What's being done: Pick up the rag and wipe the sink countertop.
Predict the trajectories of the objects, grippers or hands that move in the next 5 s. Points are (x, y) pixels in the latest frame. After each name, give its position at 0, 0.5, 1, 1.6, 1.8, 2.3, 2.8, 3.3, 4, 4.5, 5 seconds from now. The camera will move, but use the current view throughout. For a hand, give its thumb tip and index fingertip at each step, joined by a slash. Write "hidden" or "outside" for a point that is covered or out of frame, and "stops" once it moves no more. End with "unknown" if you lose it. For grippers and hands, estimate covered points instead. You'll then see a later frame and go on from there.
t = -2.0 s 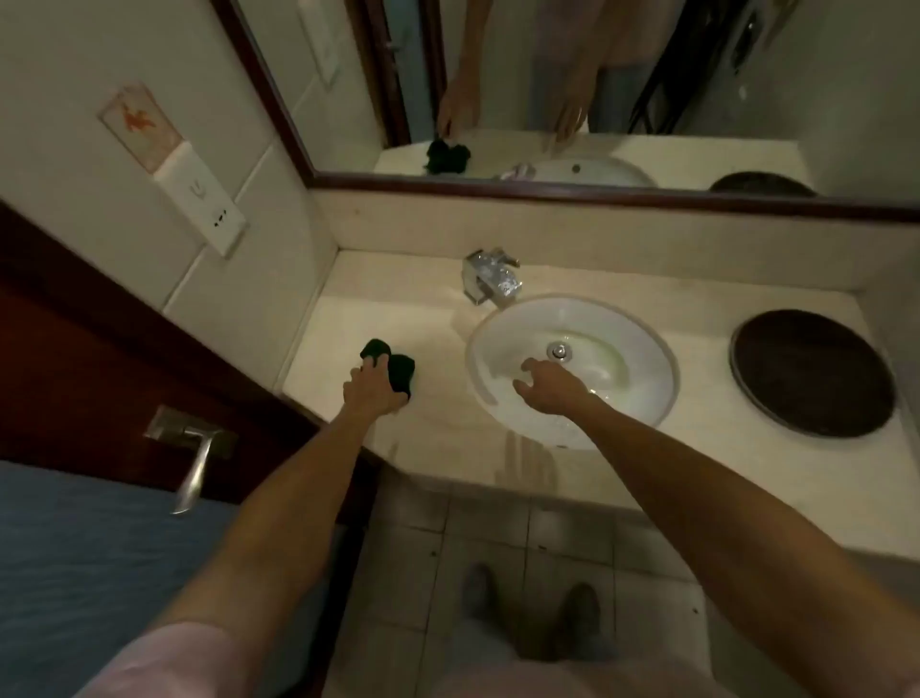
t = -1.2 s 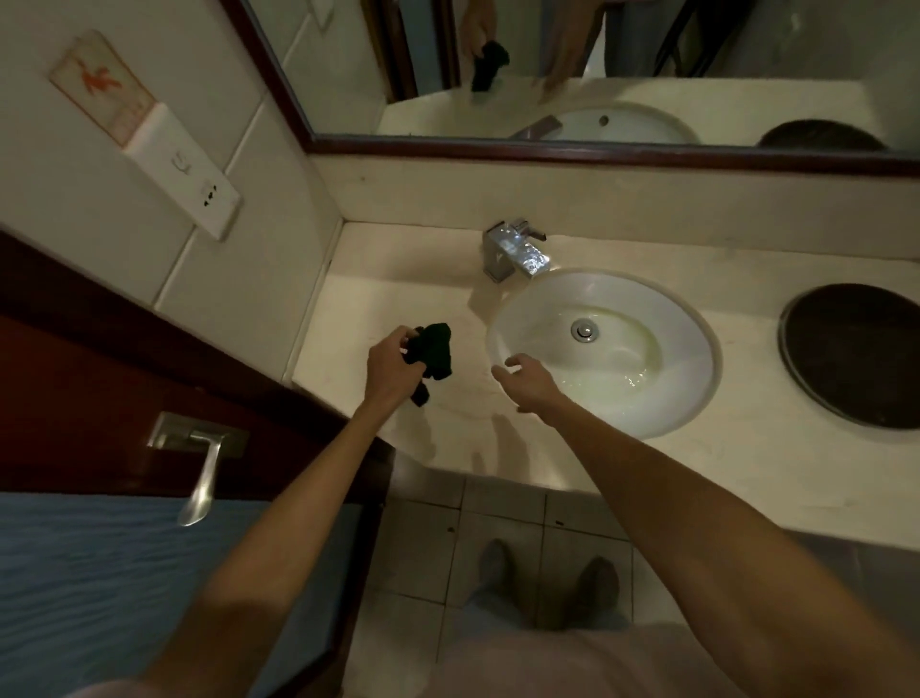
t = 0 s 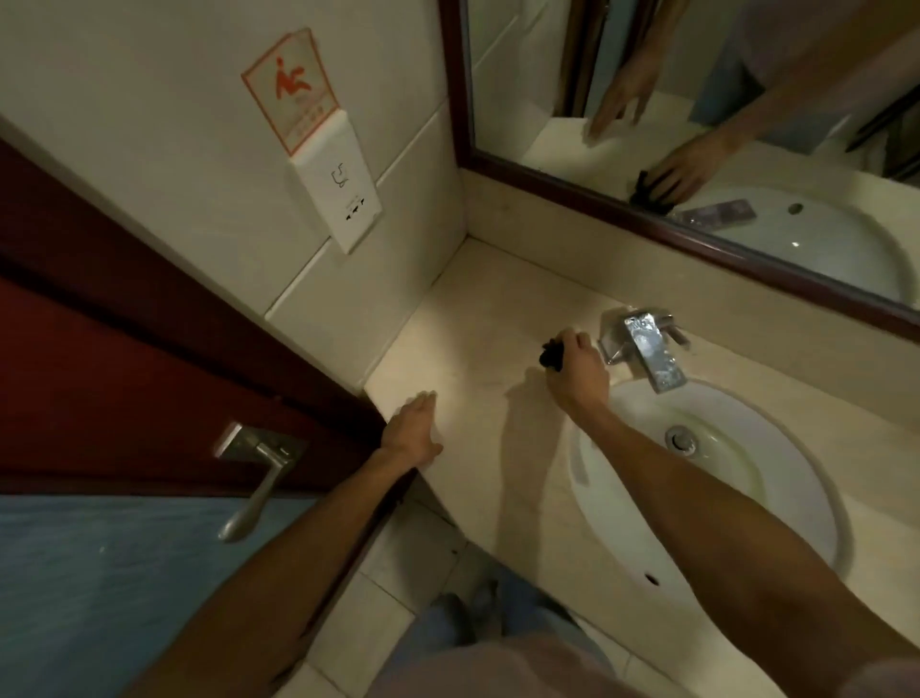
dark green rag: (553, 354) (569, 288) (513, 343) (482, 401) (534, 314) (555, 317) (474, 474) (483, 267) (403, 427) (492, 469) (563, 331)
left hand: (444, 447)/(430, 389) (447, 445)/(414, 390) (444, 444)/(413, 388) (436, 462)/(412, 405) (435, 468)/(412, 406) (436, 469)/(412, 407) (434, 469)/(414, 406) (438, 468)/(390, 415) (401, 454)/(400, 437) (453, 455)/(461, 415) (457, 461)/(465, 415)
right hand: (558, 371)/(559, 349) (582, 303)/(579, 287) (517, 364)/(513, 342) (500, 419)/(488, 404) (541, 327)/(544, 320) (562, 339)/(563, 325) (510, 496)/(483, 470) (493, 288)/(486, 260) (407, 449)/(400, 429) (510, 490)/(496, 467) (575, 361)/(562, 341)

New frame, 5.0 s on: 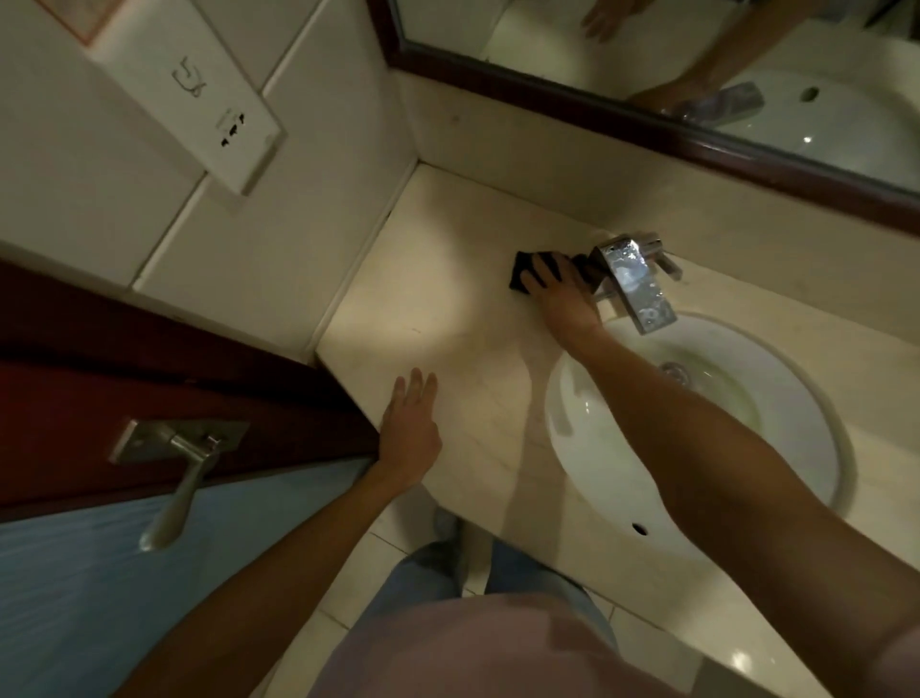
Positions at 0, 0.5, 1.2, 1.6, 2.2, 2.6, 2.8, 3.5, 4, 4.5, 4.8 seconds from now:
dark green rag: (535, 271) (513, 341) (707, 285) (658, 265) (558, 327) (458, 408) (442, 473) (623, 530) (614, 538) (578, 532) (780, 625)
left hand: (423, 427)/(429, 376) (424, 428)/(427, 376) (470, 401)/(475, 360) (471, 406)/(477, 360) (447, 405)/(461, 362) (385, 460)/(403, 411) (386, 457)/(402, 408) (448, 506)/(472, 454) (460, 512)/(479, 465) (501, 540)/(511, 487) (664, 635)/(695, 580)
right hand: (550, 304)/(534, 282) (526, 377)/(510, 350) (711, 319)/(718, 283) (649, 273)/(652, 253) (564, 354)/(557, 331) (466, 430)/(453, 410) (449, 505)/(434, 480) (614, 572)/(629, 533) (597, 582)/(616, 544) (584, 587)/(579, 535) (769, 692)/(788, 634)

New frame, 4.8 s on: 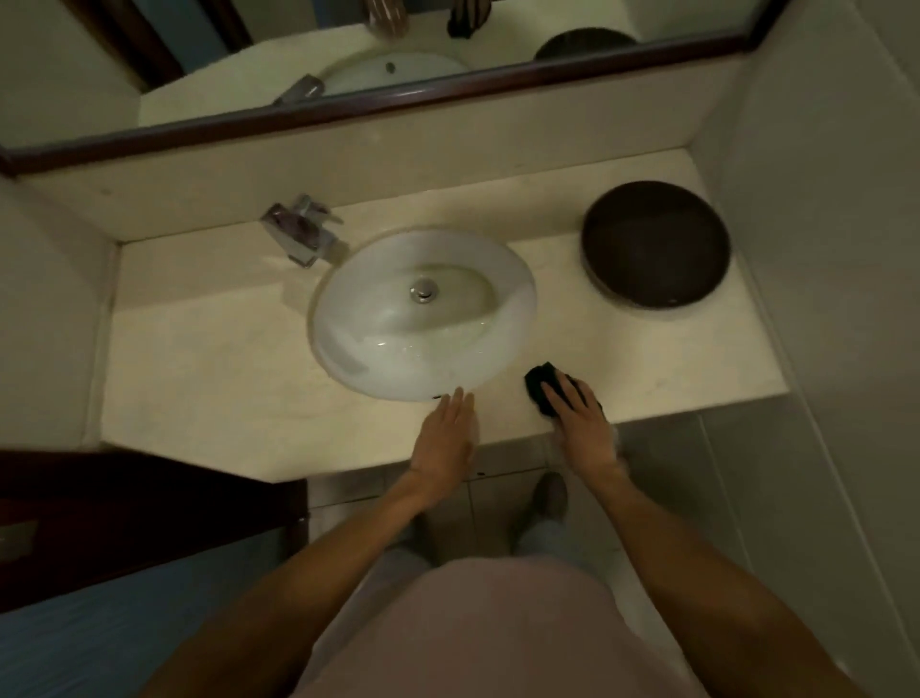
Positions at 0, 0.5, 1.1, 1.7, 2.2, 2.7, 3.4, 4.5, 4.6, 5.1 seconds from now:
dark green rag: (545, 387) (753, 340) (558, 361) (573, 161) (547, 177) (556, 177) (445, 179) (406, 198) (399, 199) (334, 277)
left hand: (470, 443)/(464, 392) (552, 441)/(524, 379) (538, 398)/(526, 338) (529, 365)/(523, 331) (535, 343)/(535, 335) (489, 333)/(463, 306) (343, 363)/(328, 375) (323, 353)/(315, 367) (323, 357)/(310, 366) (299, 363)/(293, 362)
right hand: (567, 435)/(549, 388) (756, 380)/(765, 338) (591, 375)/(551, 360) (580, 186)/(580, 154) (547, 208)/(546, 190) (563, 202)/(559, 172) (456, 188)/(444, 172) (429, 206)/(407, 192) (421, 212)/(402, 194) (354, 280)/(338, 273)

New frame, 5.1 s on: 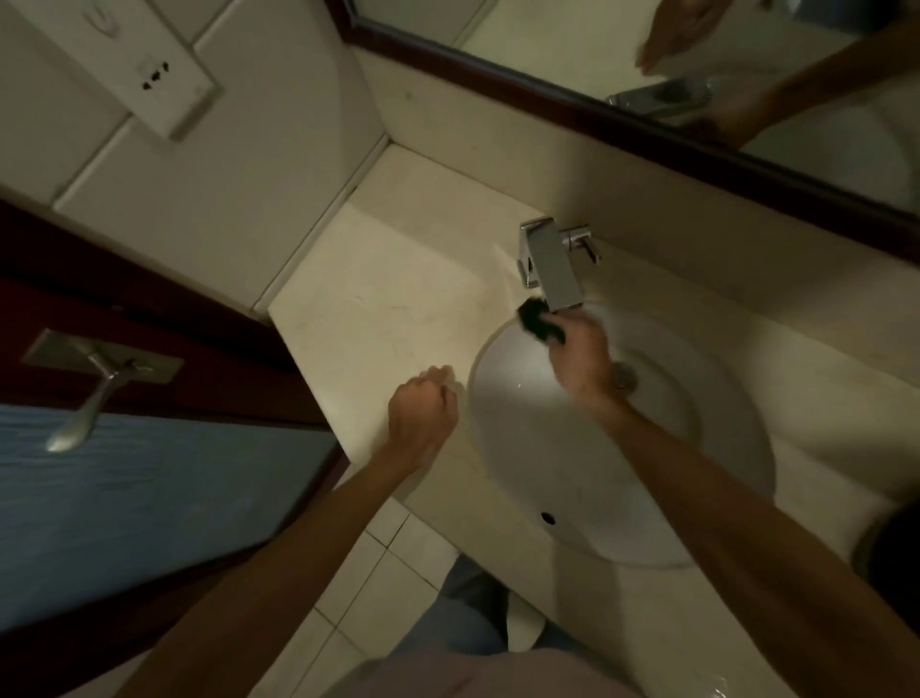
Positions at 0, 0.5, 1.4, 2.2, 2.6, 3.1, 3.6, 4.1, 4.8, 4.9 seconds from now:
dark green rag: (539, 319) (387, 275) (511, 576) outside outside outside (807, 517) (772, 346) (672, 291) (648, 293)
left hand: (442, 388)/(439, 374) (354, 414)/(351, 386) (451, 482)/(448, 432) (653, 598)/(637, 581) (646, 584)/(632, 576) (650, 570)/(657, 563) (691, 572)/(693, 570) (550, 398)/(529, 347) (510, 381)/(496, 331) (506, 380)/(493, 330)
right hand: (556, 339)/(545, 318) (415, 296)/(389, 267) (528, 598)/(509, 576) outside outside outside (773, 578)/(811, 538) (767, 403)/(778, 348) (684, 327)/(676, 285) (672, 309)/(655, 277)

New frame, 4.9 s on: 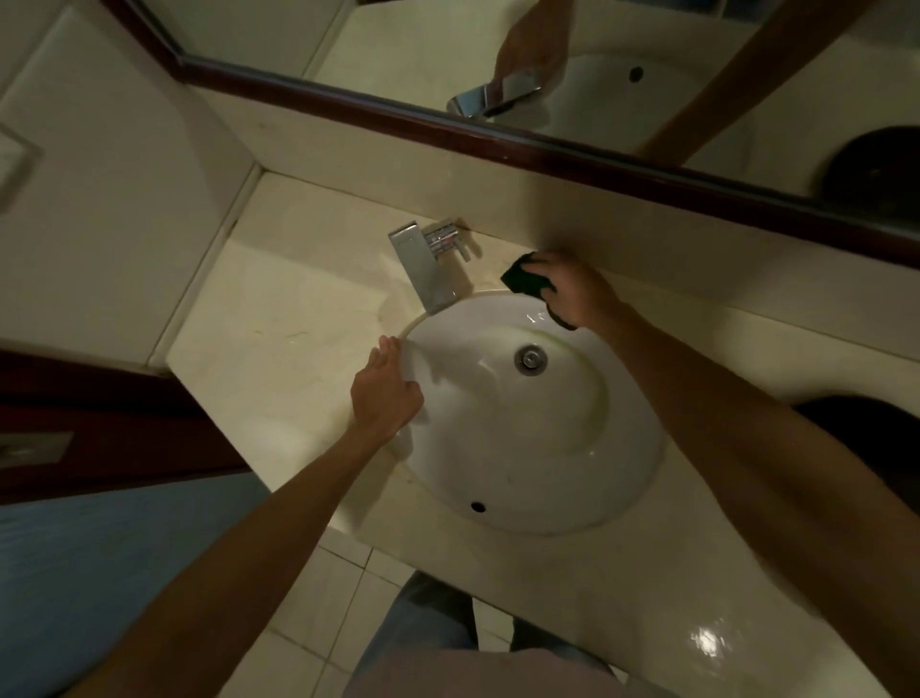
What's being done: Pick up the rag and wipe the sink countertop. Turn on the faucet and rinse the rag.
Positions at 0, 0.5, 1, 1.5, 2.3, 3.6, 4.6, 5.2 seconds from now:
dark green rag: (526, 278) (473, 258) (515, 405) (504, 393) (465, 365) (449, 351) (459, 339) (461, 352)
left hand: (410, 385)/(391, 340) (405, 396)/(389, 341) (399, 399)/(390, 344) (438, 272)/(452, 262) (451, 240)/(458, 239) (463, 374)/(461, 342) (408, 309)/(426, 314) (443, 317)/(448, 312)
right hand: (549, 288)/(529, 262) (479, 275)/(468, 243) (515, 393)/(525, 370) (516, 379)/(525, 374) (466, 356)/(489, 345) (461, 313)/(452, 317) (494, 326)/(490, 330) (473, 332)/(475, 332)

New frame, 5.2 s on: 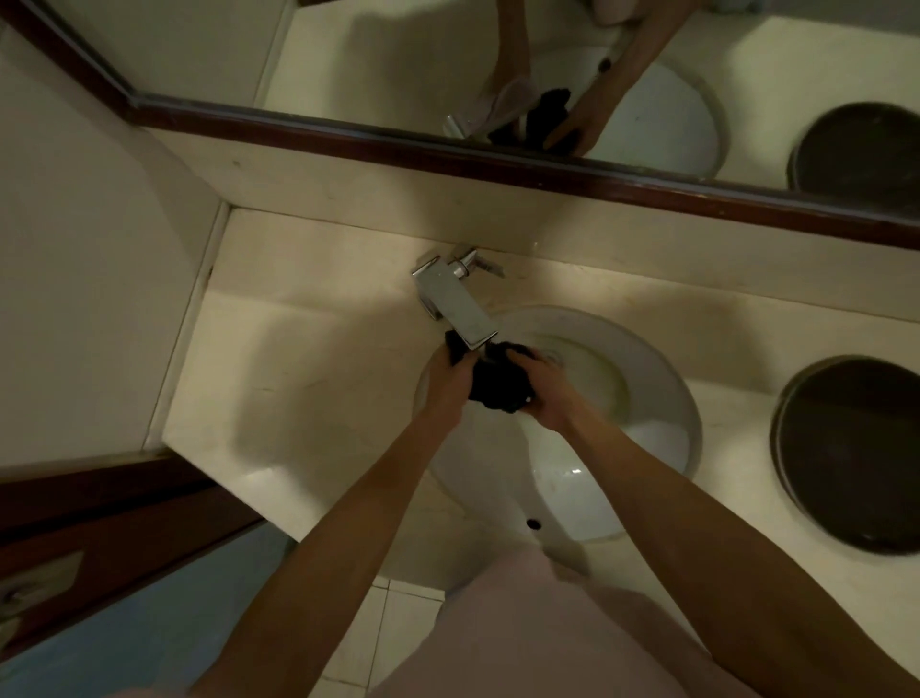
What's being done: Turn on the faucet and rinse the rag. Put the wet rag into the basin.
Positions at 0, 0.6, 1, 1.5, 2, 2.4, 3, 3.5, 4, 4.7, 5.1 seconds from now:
dark green rag: (497, 377) (493, 377) (499, 393) (489, 378) (469, 368) (496, 351) (504, 361) (506, 361) (499, 387) (616, 421) (619, 386)
left hand: (478, 347)/(479, 338) (489, 384)/(482, 371) (489, 350)/(498, 378) (466, 345)/(470, 368) (449, 352)/(460, 366) (477, 351)/(491, 351) (481, 348)/(494, 365) (515, 377)/(502, 393) (501, 299)/(493, 294) (611, 435)/(620, 384) (626, 374)/(603, 332)
right hand: (505, 355)/(502, 352) (490, 351)/(485, 362) (501, 333)/(487, 357) (508, 346)/(505, 362) (497, 346)/(489, 346) (496, 338)/(487, 341) (515, 328)/(514, 344) (499, 330)/(489, 354) (501, 366)/(492, 374) (623, 388)/(579, 378) (618, 336)/(604, 363)

